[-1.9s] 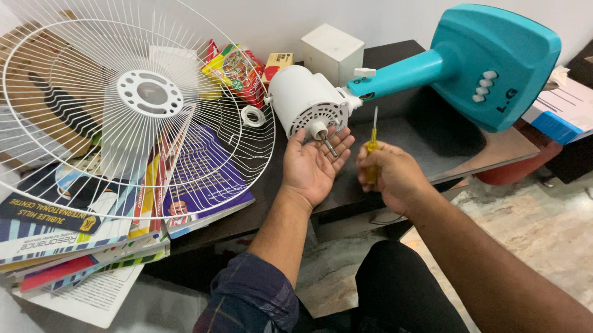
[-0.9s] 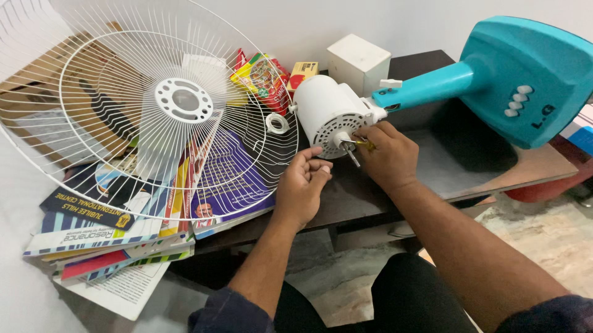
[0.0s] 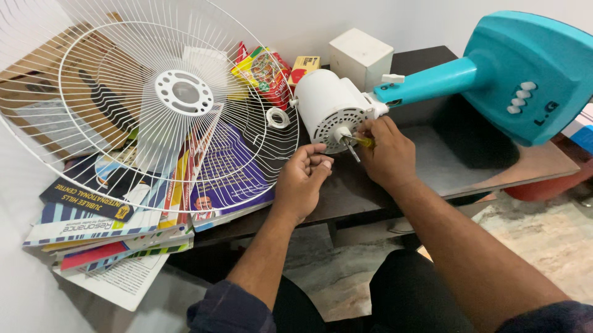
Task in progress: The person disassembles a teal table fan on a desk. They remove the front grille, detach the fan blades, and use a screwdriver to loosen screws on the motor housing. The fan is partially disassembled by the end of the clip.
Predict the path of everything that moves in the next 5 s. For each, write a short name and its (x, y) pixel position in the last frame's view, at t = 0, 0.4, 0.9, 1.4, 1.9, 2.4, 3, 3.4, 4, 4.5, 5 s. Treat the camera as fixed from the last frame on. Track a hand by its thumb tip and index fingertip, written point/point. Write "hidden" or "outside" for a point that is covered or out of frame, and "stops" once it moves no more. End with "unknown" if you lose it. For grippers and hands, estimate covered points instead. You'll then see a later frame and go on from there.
yellow-handled screwdriver: (363, 141) (380, 153) (407, 145) (418, 130) (352, 164) (347, 172) (347, 171) (347, 171) stops
left hand: (329, 163)/(327, 147) (330, 164)/(325, 150) (330, 165)/(326, 153) (334, 169)/(331, 156) (341, 176)/(333, 158) (356, 207)/(343, 165) (358, 207)/(345, 164) (360, 207)/(345, 165) (362, 204)/(353, 166) (362, 201)/(352, 167) (359, 201)/(345, 171)
right hand: (357, 137)/(364, 131) (374, 155)/(379, 148) (402, 149)/(413, 138) (422, 142)/(429, 132) (358, 174)/(362, 174) (350, 171)/(349, 183) (352, 169)/(348, 180) (353, 169)/(348, 180) (354, 166)/(343, 174) (351, 170)/(347, 176) (343, 168)/(351, 177)

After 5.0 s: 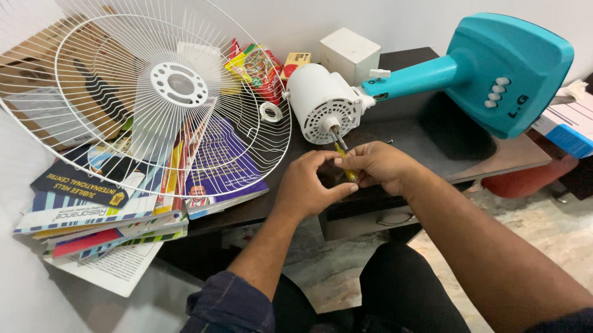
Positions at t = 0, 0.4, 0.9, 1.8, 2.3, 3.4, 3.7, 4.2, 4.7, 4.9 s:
left hand: (353, 188)/(339, 160) (355, 186)/(335, 156) (357, 186)/(335, 154) (355, 189)/(336, 158) (354, 191)/(342, 157) (358, 188)/(340, 154) (356, 188)/(339, 153) (359, 187)/(337, 152) (357, 188)/(339, 151) (356, 188)/(340, 148)
right hand: (337, 159)/(345, 167) (346, 160)/(335, 163) (343, 159)/(334, 167) (353, 163)/(333, 162) (343, 164)/(330, 164) (349, 161)/(340, 161) (355, 162)/(341, 167) (352, 165)/(340, 168) (355, 162)/(345, 164) (344, 165)/(344, 163)

